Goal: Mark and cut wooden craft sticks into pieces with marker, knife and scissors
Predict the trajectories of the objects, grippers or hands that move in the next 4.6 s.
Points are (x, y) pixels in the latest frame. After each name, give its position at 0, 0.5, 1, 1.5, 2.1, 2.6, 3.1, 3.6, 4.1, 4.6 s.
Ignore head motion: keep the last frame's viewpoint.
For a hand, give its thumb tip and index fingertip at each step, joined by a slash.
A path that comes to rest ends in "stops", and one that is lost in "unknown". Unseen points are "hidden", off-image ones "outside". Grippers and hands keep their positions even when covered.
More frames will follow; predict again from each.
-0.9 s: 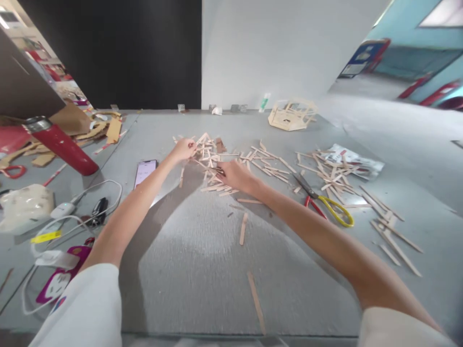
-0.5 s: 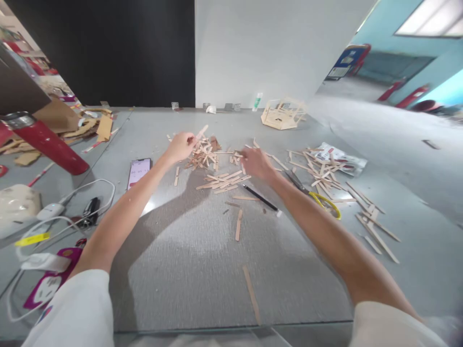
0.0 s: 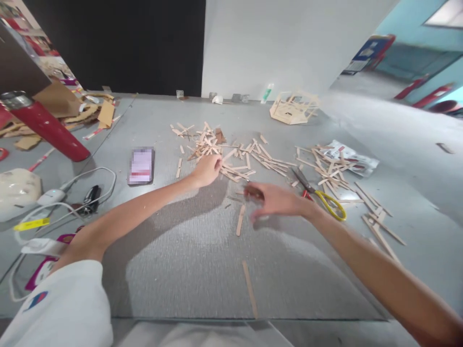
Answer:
wooden craft stick: (240, 220) (227, 200) (246, 186) (240, 200) (235, 202) (234, 202) (235, 201) (235, 201) (236, 201) (244, 205)
short wooden stick piece: (228, 155) (230, 153) (227, 162) (233, 197) stops
left hand: (223, 168)/(220, 177) (224, 161)/(221, 170) (223, 174)/(226, 181) (230, 198)/(227, 204) (229, 204)/(222, 207) (229, 202)/(221, 205) stops
right hand: (246, 214)/(246, 201) (244, 202)/(247, 207) (249, 190)/(250, 199) (249, 206)/(245, 205) (254, 213)/(236, 202) (251, 211)/(237, 199) (255, 213)/(238, 201) (256, 214)/(237, 201) (255, 213)/(237, 200) (251, 211)/(238, 199)

